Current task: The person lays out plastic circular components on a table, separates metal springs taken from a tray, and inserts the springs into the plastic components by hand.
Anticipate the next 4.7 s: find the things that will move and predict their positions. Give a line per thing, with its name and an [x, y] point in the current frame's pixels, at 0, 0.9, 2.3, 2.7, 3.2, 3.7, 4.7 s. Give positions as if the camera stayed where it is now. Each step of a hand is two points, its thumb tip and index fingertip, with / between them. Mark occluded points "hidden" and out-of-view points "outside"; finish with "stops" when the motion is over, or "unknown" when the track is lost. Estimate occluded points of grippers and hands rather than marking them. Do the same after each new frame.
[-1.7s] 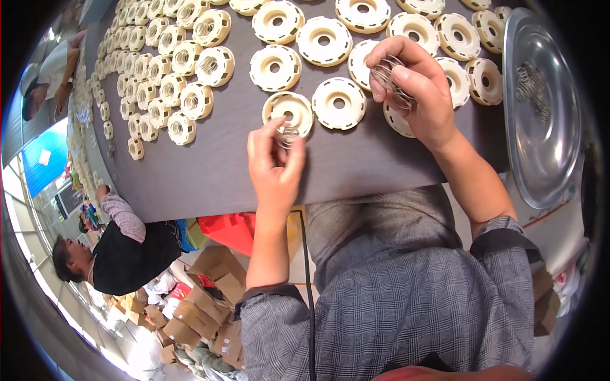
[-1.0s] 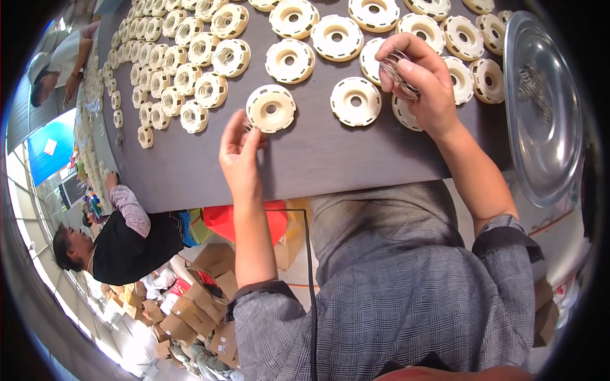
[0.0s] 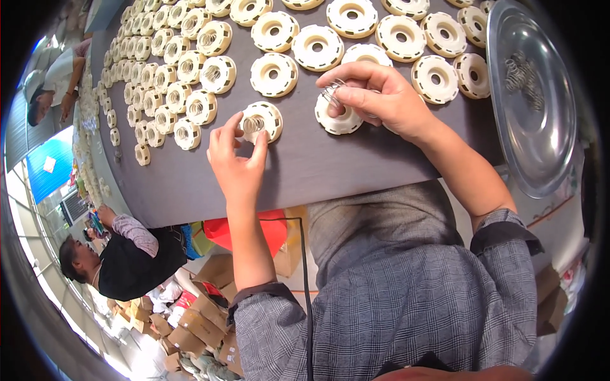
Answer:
metal coil spring: [334, 93] [356, 82] [279, 75] stops
bunch of tangled metal springs: [516, 72] [516, 72] [514, 71] [534, 85] [423, 118] [401, 133] [411, 139]
metal coil spring: hidden hidden hidden hidden hidden [380, 103] [338, 110]
left hand: [262, 136]/[246, 116] [329, 99]/[318, 64] [281, 95]/[280, 84] [411, 115]/[407, 64] [404, 144]/[425, 100] [368, 117]/[368, 102] [332, 118]/[336, 95]
right hand: [338, 92]/[320, 90] [367, 83]/[338, 57] [506, 86]/[506, 67] [546, 107]/[537, 74] [440, 82]/[409, 67] [401, 89]/[368, 83] [398, 114]/[365, 91]

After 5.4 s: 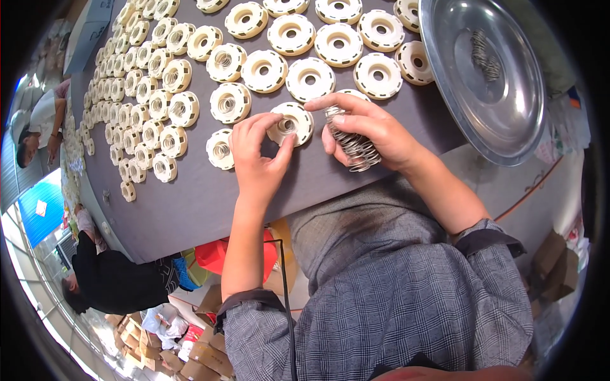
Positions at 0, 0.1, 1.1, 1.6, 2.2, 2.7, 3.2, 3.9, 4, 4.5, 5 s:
bunch of tangled metal springs: [354, 141] [354, 141] [334, 121] [341, 130] [340, 120] [340, 123] [343, 126] [327, 131] [325, 130] [379, 94] [374, 101]
metal coil spring: hidden hidden [304, 115] [312, 122] [315, 117] [305, 131] [311, 121] [299, 129] [298, 128] [300, 91] [310, 73]
left hand: [290, 137]/[280, 119] [291, 138]/[281, 120] [282, 104]/[296, 116] [318, 137]/[312, 102] [302, 117]/[315, 119] [293, 106]/[296, 152] [308, 134]/[305, 103] [280, 107]/[281, 119] [280, 105]/[289, 126] [302, 92]/[297, 77] [312, 95]/[304, 77]
right hand: [336, 119]/[307, 108] [338, 120]/[307, 108] [327, 131]/[315, 98] [332, 131]/[321, 114] [333, 130]/[331, 104] [331, 127]/[325, 103] [335, 132]/[328, 104] [323, 139]/[313, 117] [324, 137]/[313, 115] [363, 94]/[363, 69] [361, 95]/[354, 79]

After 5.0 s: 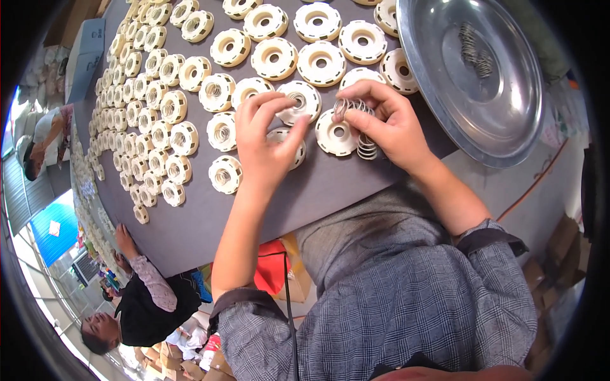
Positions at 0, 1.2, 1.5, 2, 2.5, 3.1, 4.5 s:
bunch of tangled metal springs: [360, 122] [377, 127] [396, 124] [390, 126] [380, 154] [383, 152] [398, 144]
metal coil spring: hidden [326, 149] [333, 138] [340, 131] hidden hidden [340, 134]
metal coil spring: hidden hidden hidden hidden [360, 143] [361, 146] [362, 86]
left hand: [302, 120]/[292, 104] [319, 159]/[319, 145] [336, 151]/[331, 126] [339, 146]/[334, 126] [360, 156]/[355, 137] [353, 155]/[348, 128] [358, 96]/[356, 83]
right hand: [346, 118]/[339, 101] [366, 128]/[359, 102] [386, 118]/[378, 96] [380, 121]/[372, 103] [369, 132]/[356, 140] [367, 148]/[354, 140] [387, 138]/[378, 123]

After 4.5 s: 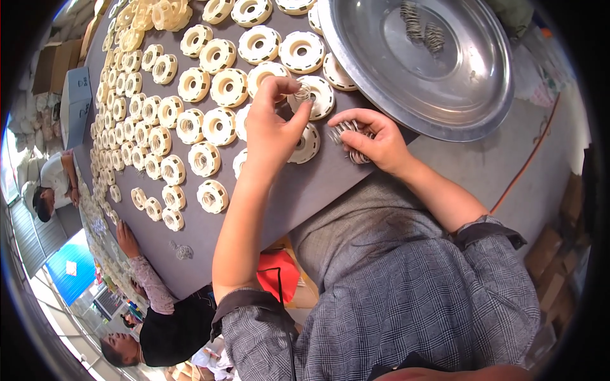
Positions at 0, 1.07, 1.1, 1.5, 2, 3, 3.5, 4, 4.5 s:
bunch of tangled metal springs: [353, 139] [330, 130] [330, 129] [325, 132] [320, 141] [324, 130] [325, 126] [331, 139] [336, 135]
metal coil spring: hidden [256, 117] [252, 110] [261, 83] [267, 82] stops
metal coil spring: hidden hidden hidden hidden [306, 136] [218, 98] [228, 86] stops
metal coil spring: hidden hidden hidden hidden hidden hidden hidden [184, 102] [191, 84]
left hand: [304, 103]/[299, 92] [259, 127]/[256, 105] [256, 121]/[252, 98] [269, 93]/[254, 81] [309, 150]/[297, 126] [220, 105]/[210, 91] [278, 131]/[264, 106] [193, 104]/[184, 93] [226, 107]/[210, 96]
right hand: [339, 136]/[329, 124] [312, 143]/[315, 120] [313, 141]/[316, 118] [310, 142]/[313, 118] [314, 139]/[314, 123] [308, 138]/[318, 119] [311, 129]/[316, 111] [319, 137]/[317, 118] [324, 131]/[321, 117]

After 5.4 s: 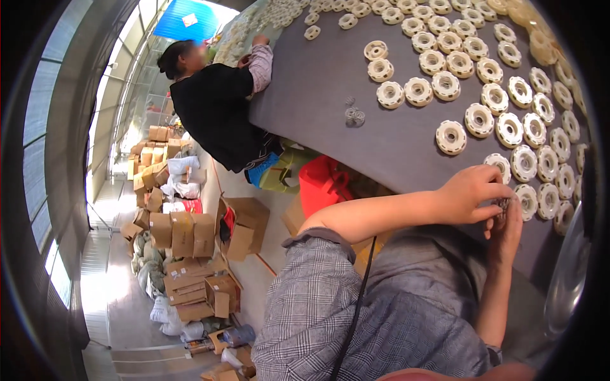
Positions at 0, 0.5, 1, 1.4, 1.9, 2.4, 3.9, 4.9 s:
bunch of tangled metal springs: [501, 205] [527, 197] [544, 218] [540, 195] [543, 233] [542, 243] hidden hidden
metal coil spring: hidden [479, 115] [479, 65] [490, 70] stops
metal coil spring: hidden hidden hidden hidden [547, 166] [561, 146] stops
left hand: [496, 211]/[507, 194] [473, 111]/[481, 102] [486, 72]/[486, 62] [530, 195]/[546, 178] [544, 173]/[550, 160] [557, 150]/[561, 143] [536, 109]/[536, 100] [460, 179]/[461, 177]
right hand: [513, 201]/[505, 191] [537, 191]/[533, 185] [548, 222]/[549, 204] [549, 193]/[536, 183] [542, 219]/[543, 210] [536, 237]/[546, 224] [523, 255]/[531, 242] unknown

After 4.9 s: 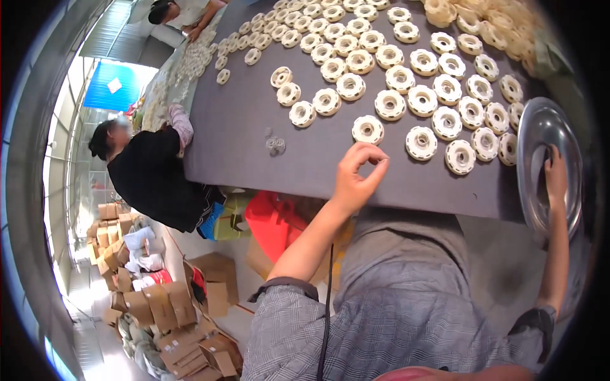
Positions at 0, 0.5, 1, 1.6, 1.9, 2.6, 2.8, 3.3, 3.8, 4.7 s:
bunch of tangled metal springs: hidden [463, 187] [453, 169] [472, 148] [479, 139] stops
metal coil spring: hidden hidden hidden [457, 132] [469, 128] [469, 122] [469, 123] [466, 132] [465, 121] [458, 116]
left hand: [384, 163]/[384, 161] [451, 186]/[455, 163] [446, 168]/[448, 151] [454, 123]/[449, 142] [462, 116]/[464, 124] [467, 120]/[466, 115] [464, 122]/[465, 121] [465, 119]/[465, 137] [459, 117]/[460, 114] [455, 99]/[458, 109]
right hand: [550, 157]/[551, 141] [471, 180]/[464, 162] [455, 165]/[447, 156] [467, 143]/[475, 129] [475, 129]/[484, 117] [474, 130]/[487, 120] [475, 130]/[487, 120] [472, 131]/[482, 121] [472, 128]/[482, 118] [470, 133]/[475, 117]

